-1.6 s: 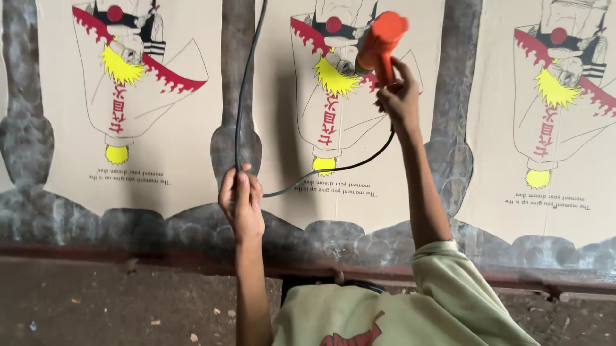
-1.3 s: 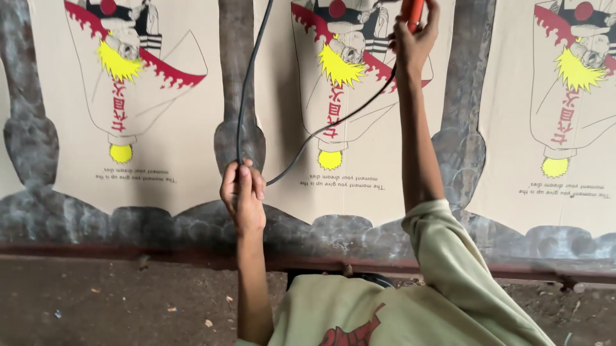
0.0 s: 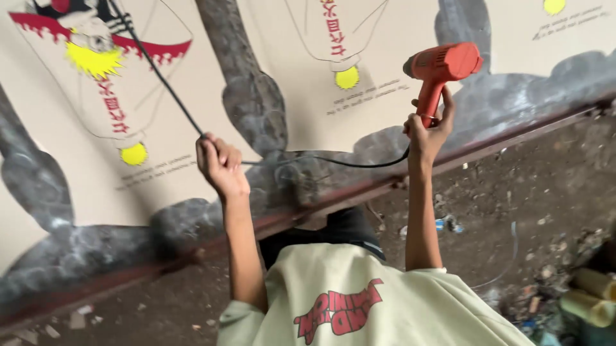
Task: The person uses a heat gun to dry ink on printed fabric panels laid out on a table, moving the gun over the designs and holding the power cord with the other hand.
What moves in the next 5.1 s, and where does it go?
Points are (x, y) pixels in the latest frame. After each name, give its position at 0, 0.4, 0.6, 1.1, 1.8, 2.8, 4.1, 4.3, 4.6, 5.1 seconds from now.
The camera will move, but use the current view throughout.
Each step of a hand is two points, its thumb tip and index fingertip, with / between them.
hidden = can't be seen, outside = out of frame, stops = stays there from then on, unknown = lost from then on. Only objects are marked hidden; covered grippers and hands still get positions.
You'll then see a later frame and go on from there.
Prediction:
orange heat gun: (441, 69) (336, 119) (340, 126) (350, 107) (340, 81) outside outside outside outside (308, 2)
black power cord: (205, 139) (204, 154) (203, 157) (214, 150) (205, 155) (206, 144) (191, 135) (188, 132) (188, 133) (190, 137)
left hand: (201, 140)/(213, 139) (202, 153)/(213, 153) (202, 156)/(212, 157) (212, 150)/(223, 152) (203, 157)/(215, 158) (208, 146)/(216, 146) (189, 135)/(202, 134) stops
right hand: (413, 119)/(441, 90) (344, 164)/(350, 130) (351, 169)/(358, 137) (353, 150)/(364, 121) (347, 129)/(354, 95) outside outside outside outside (334, 57)/(329, 14)

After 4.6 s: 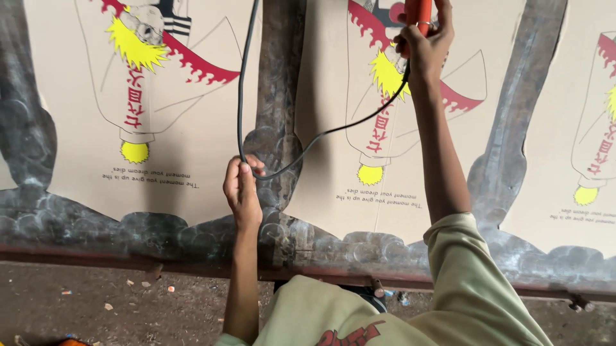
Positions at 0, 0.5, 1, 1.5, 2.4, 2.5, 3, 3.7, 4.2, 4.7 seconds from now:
orange heat gun: (418, 12) (403, 91) (412, 136) (441, 50) (475, 40) (454, 31) (390, 147) (440, 254) (425, 212) (425, 210)
black power cord: (244, 161) (244, 166) (257, 170) (255, 175) (261, 165) (262, 167) (272, 172) (243, 190) (240, 182) (239, 183)
left hand: (245, 164)/(256, 166) (245, 167)/(256, 169) (255, 170)/(267, 173) (256, 175)/(265, 178) (260, 169)/(269, 175) (264, 170)/(273, 174) (268, 171)/(279, 176) (245, 189)/(249, 198) (238, 182)/(245, 191) (238, 182)/(245, 191)
right hand: (410, 32)/outside (404, 147)/(417, 109) (402, 185)/(419, 153) (415, 109)/(446, 73) (445, 60)/(485, 39) (439, 33)/(469, 17) (386, 190)/(400, 161) (406, 277)/(437, 264) (396, 245)/(424, 226) (392, 243)/(420, 226)

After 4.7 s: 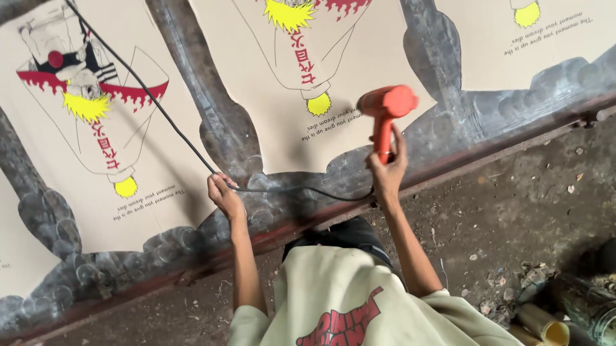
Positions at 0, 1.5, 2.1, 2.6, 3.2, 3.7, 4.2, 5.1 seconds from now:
orange heat gun: (386, 108) (312, 112) (367, 1) outside outside outside outside (295, 56)
black power cord: (216, 175) (218, 187) (216, 187) (186, 166) (176, 151) (163, 150) (155, 151) (195, 145)
left hand: (214, 175)/(226, 179) (215, 183)/(228, 187) (214, 188)/(228, 189) (184, 168)/(200, 165) (172, 154)/(189, 151) (158, 154)/(176, 151) (150, 155)/(166, 150) (188, 146)/(207, 149)
right hand: (371, 155)/(391, 126) (329, 147)/(331, 114) (361, 54)/(376, 17) outside outside outside outside (315, 101)/(314, 64)

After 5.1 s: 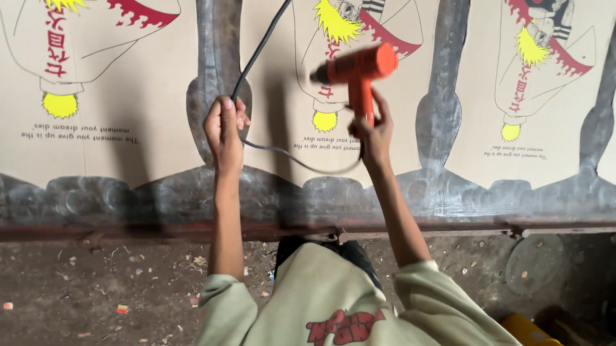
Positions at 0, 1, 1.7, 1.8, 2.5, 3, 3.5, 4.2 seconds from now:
orange heat gun: (359, 70) (397, 172) (451, 144) (436, 144) (438, 164) (433, 122) (486, 70) (479, 17)
black power cord: (234, 101) (235, 116) (272, 146) (276, 144) (270, 144) (260, 139) (255, 130) (254, 119)
left hand: (227, 98)/(242, 111) (232, 116)/(240, 128) (270, 145)/(277, 158) (274, 144)/(282, 154) (268, 142)/(277, 152) (257, 136)/(267, 149) (254, 129)/(265, 139) (250, 117)/(261, 126)
right hand: (357, 118)/(370, 87) (384, 215)/(404, 189) (424, 173)/(448, 157) (415, 178)/(436, 159) (416, 197)/(437, 178) (412, 158)/(433, 136) (456, 110)/(482, 87) (468, 32)/(494, 2)

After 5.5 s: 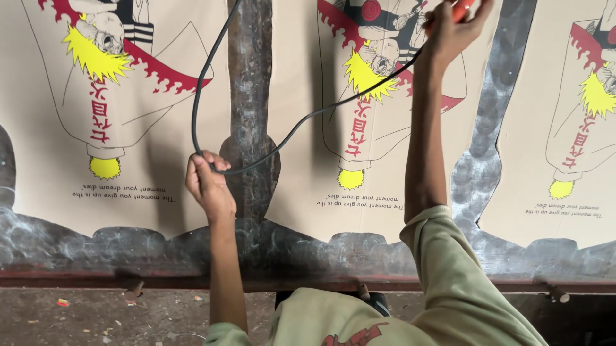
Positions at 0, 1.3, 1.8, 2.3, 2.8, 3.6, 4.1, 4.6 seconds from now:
orange heat gun: (460, 10) (381, 206) (385, 137) (405, 177) (423, 213) (408, 173) (356, 185) (405, 173)
black power cord: (200, 155) (240, 167) (239, 157) (235, 158) (252, 179) (234, 183) (228, 185) (231, 189)
left hand: (197, 157)/(212, 164) (234, 167)/(247, 175) (234, 157)/(245, 166) (230, 160)/(241, 166) (245, 179)/(255, 187) (227, 182)/(239, 186) (223, 185)/(236, 188) (226, 189)/(239, 195)
right hand: outside (365, 252)/(392, 228) (372, 184)/(394, 156) unknown

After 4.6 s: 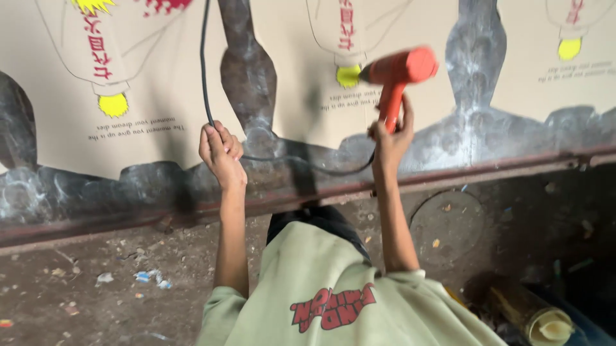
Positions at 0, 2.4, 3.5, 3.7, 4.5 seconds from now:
orange heat gun: (398, 73) hidden (384, 28) (392, 78) outside
black power cord: (213, 126) (195, 93) (201, 97) (231, 95) (215, 99)
left hand: (208, 126)/(224, 132) (197, 93)/(206, 90) (203, 97)/(215, 93) (230, 94)/(242, 91) (212, 99)/(224, 95)

